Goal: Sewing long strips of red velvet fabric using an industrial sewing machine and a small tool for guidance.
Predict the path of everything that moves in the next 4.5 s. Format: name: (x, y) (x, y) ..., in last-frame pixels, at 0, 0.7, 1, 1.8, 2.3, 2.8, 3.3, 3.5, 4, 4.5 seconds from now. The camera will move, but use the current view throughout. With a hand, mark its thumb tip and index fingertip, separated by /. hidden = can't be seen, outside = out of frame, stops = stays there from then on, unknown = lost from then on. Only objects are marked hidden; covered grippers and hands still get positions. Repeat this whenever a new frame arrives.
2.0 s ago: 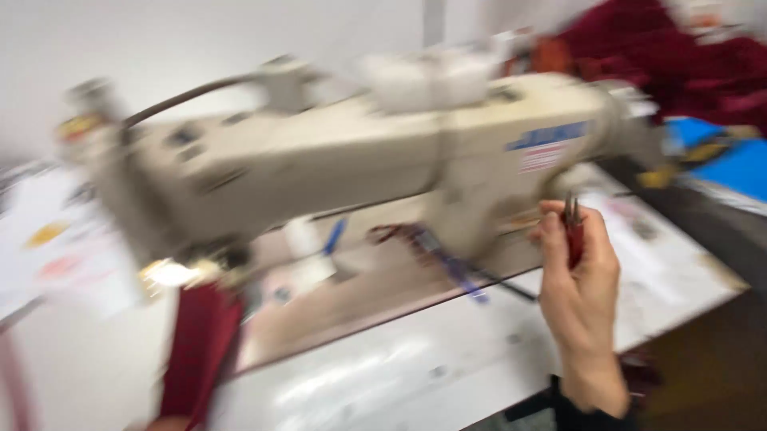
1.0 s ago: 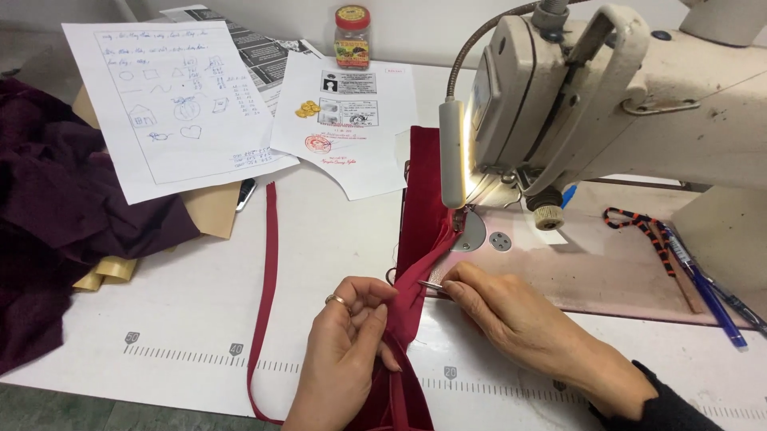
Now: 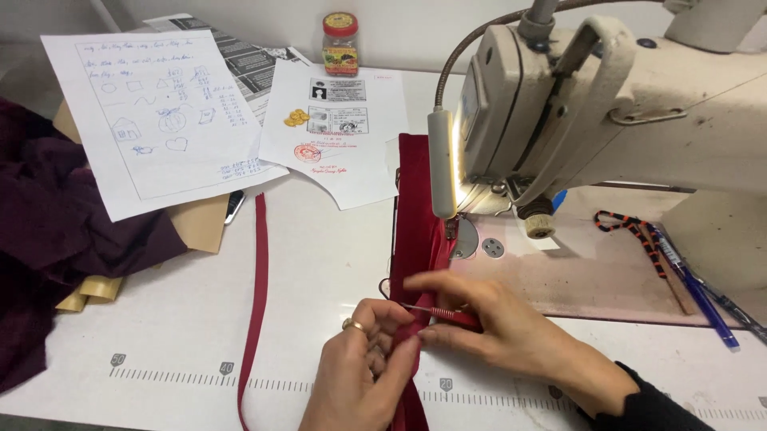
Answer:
red velvet strip with zipper: (411, 314) (386, 287) (411, 289) (421, 321) (414, 313) (415, 294) (404, 302) (400, 304) (406, 307) (402, 314)
red thread snips: (449, 315) (481, 305) (536, 295) (565, 268) stops
left hand: (414, 345)/(409, 320) (174, 253)/(218, 202) (409, 274)/(424, 247) (427, 296)/(422, 297) (419, 276)/(413, 262) (417, 241)/(423, 231) (409, 226)/(416, 213) (403, 222)/(407, 210) (409, 227)/(418, 217) (424, 253)/(412, 244)
right hand: (426, 329)/(413, 291) (457, 312)/(438, 294) (520, 303)/(505, 277) (545, 247)/(553, 256) (558, 233)/(589, 238) (580, 223)/(604, 238) (472, 309)/(451, 318) (473, 319)/(453, 332) (587, 211)/(639, 237) (578, 228)/(589, 229)

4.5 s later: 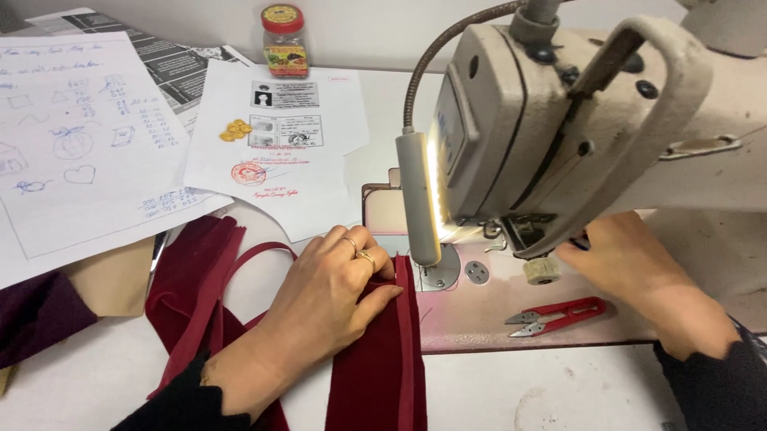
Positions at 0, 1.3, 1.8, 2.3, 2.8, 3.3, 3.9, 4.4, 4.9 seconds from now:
red velvet strip with zipper: (378, 365) (378, 351) (379, 349) (380, 349) (380, 351) (384, 353) (384, 365) (376, 358) (379, 358)
blue seam ripper: hidden (454, 287) (460, 284) (458, 284) (458, 286) (454, 287) (457, 304) (431, 352) (480, 304)
left hand: (398, 288)/(384, 279) (391, 268)/(390, 260) (400, 270)/(410, 260) (398, 267)/(409, 255) (398, 266)/(410, 256) (405, 272)/(418, 261) (418, 294)/(405, 286) (403, 272)/(387, 276) (400, 279)/(421, 256)
right hand: (561, 241)/(571, 241) (452, 290)/(425, 286) (454, 284)/(426, 274) (449, 285)/(424, 275) (448, 288)/(425, 281) (446, 291)/(424, 284) (444, 303)/(443, 317) (432, 350)/(426, 363) (449, 300)/(457, 316)

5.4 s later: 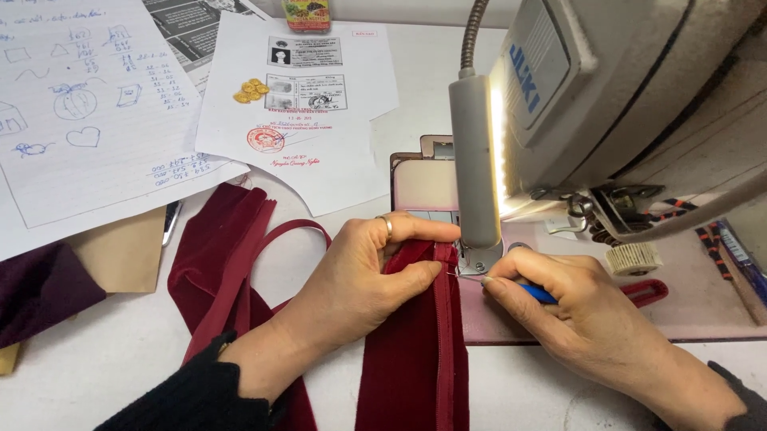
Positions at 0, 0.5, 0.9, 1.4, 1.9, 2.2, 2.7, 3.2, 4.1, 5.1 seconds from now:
red velvet strip with zipper: (413, 353) (413, 353) (413, 352) (413, 353) (420, 354) (400, 361) (412, 348) (412, 345) (426, 346) (412, 348)
blue seam ripper: (531, 291) (534, 291) (533, 290) (529, 290) (490, 287) (481, 314) (544, 288) (538, 292) (527, 278) (533, 297)
left hand: (439, 262)/(463, 237) (434, 267)/(462, 238) (433, 269)/(463, 240) (436, 269)/(465, 240) (455, 273)/(470, 251) (452, 278)/(427, 271) (446, 261)/(425, 257) (443, 257)/(424, 253) (447, 260)/(422, 255) (444, 255)/(422, 256)
right hand: (493, 284)/(497, 302) (493, 285)/(499, 302) (493, 285)/(498, 301) (492, 283)/(496, 302) (489, 288)/(479, 297) (488, 322)/(485, 332) (494, 273)/(501, 296) (492, 280)/(499, 299) (492, 271)/(493, 299) (488, 289)/(490, 304)

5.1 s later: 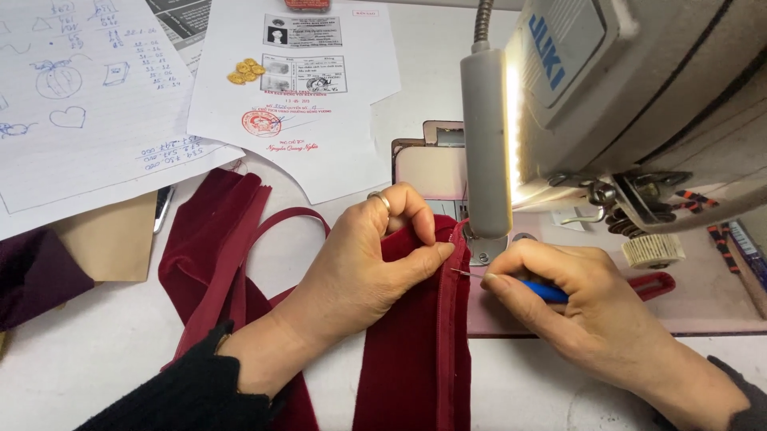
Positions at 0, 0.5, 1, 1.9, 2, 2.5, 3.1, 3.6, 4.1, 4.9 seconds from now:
blue seam ripper: (539, 290) (540, 286) (540, 284) (489, 290) (484, 360) (528, 267) (535, 280) (517, 272) (532, 289) (537, 288)
left hand: (449, 246)/(426, 247) (446, 245)/(424, 247) (446, 254)/(427, 248) (456, 260)/(430, 252) (450, 256)/(425, 253) (455, 258)/(427, 258) (439, 254)/(429, 251) (454, 259)/(451, 253) (433, 252)/(464, 250) (437, 258)/(463, 226)
right hand: (493, 281)/(494, 297) (495, 277)/(500, 295) (495, 276)/(500, 293) (496, 298)/(476, 304) (495, 342)/(478, 351) (481, 288)/(488, 269) (501, 287)/(513, 297) (475, 278)/(486, 276) (503, 287)/(503, 305) (500, 278)/(493, 286)

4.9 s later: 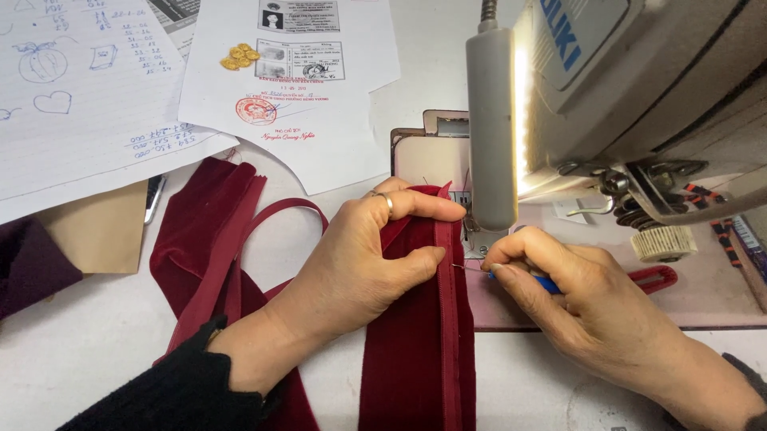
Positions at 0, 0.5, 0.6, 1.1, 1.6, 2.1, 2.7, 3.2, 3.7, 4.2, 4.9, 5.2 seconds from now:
red velvet strip with zipper: (417, 333) (417, 334) (417, 334) (421, 335) (434, 338) (427, 351) (420, 332) (419, 331) (419, 332) (427, 335) (418, 332) (421, 337)
blue seam ripper: (539, 281) (539, 280) (538, 281) (538, 278) (537, 274) (495, 300) (552, 276) (551, 279) (550, 278) (493, 268) (562, 270) (509, 268)
left hand: (438, 250)/(465, 217) (439, 252)/(465, 216) (439, 253)/(465, 217) (443, 253)/(469, 218) (457, 258)/(476, 230) (467, 281)/(469, 258) (452, 255)/(453, 233) (451, 249)/(454, 233) (451, 248)/(453, 234) (461, 256)/(458, 242) (451, 250)/(443, 235) (459, 257)/(449, 241)
right hand: (501, 271)/(494, 279) (499, 273)/(494, 280) (500, 272)/(494, 280) (500, 270)/(491, 277) (501, 268)/(492, 285) (501, 311)/(500, 324) (501, 258)/(517, 292) (498, 264)/(515, 296) (498, 263)/(518, 296) (497, 265)/(513, 298) (511, 251)/(500, 264) (474, 281)/(479, 267)

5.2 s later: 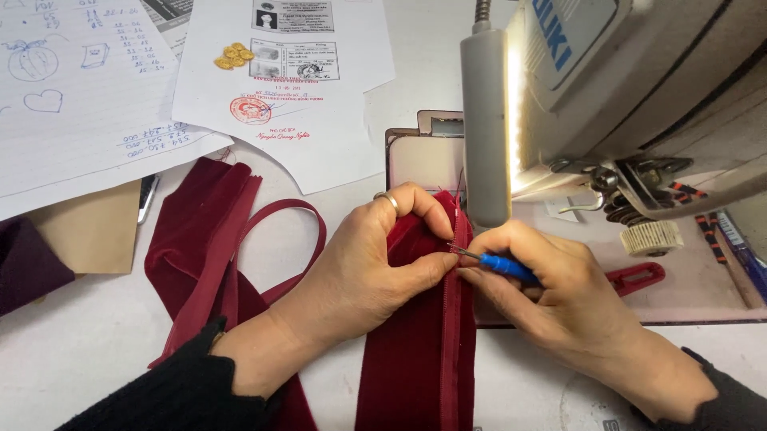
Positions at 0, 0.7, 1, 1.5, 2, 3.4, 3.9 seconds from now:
blue seam ripper: (503, 266) (517, 267) (537, 272) (529, 271) (524, 271) (560, 279) (551, 270)
left hand: (454, 255)/(444, 240) (448, 253)/(440, 240) (439, 240)/(432, 232) (439, 240)/(432, 231) (442, 242)/(434, 233) (440, 248)/(433, 241) (442, 237)/(437, 224)
right hand: (469, 280)/(474, 266) (476, 274)/(477, 256) (489, 260)/(486, 276) (485, 264)/(484, 279) (485, 262)/(485, 281) (512, 287)/(529, 299) (494, 253)/(495, 273)

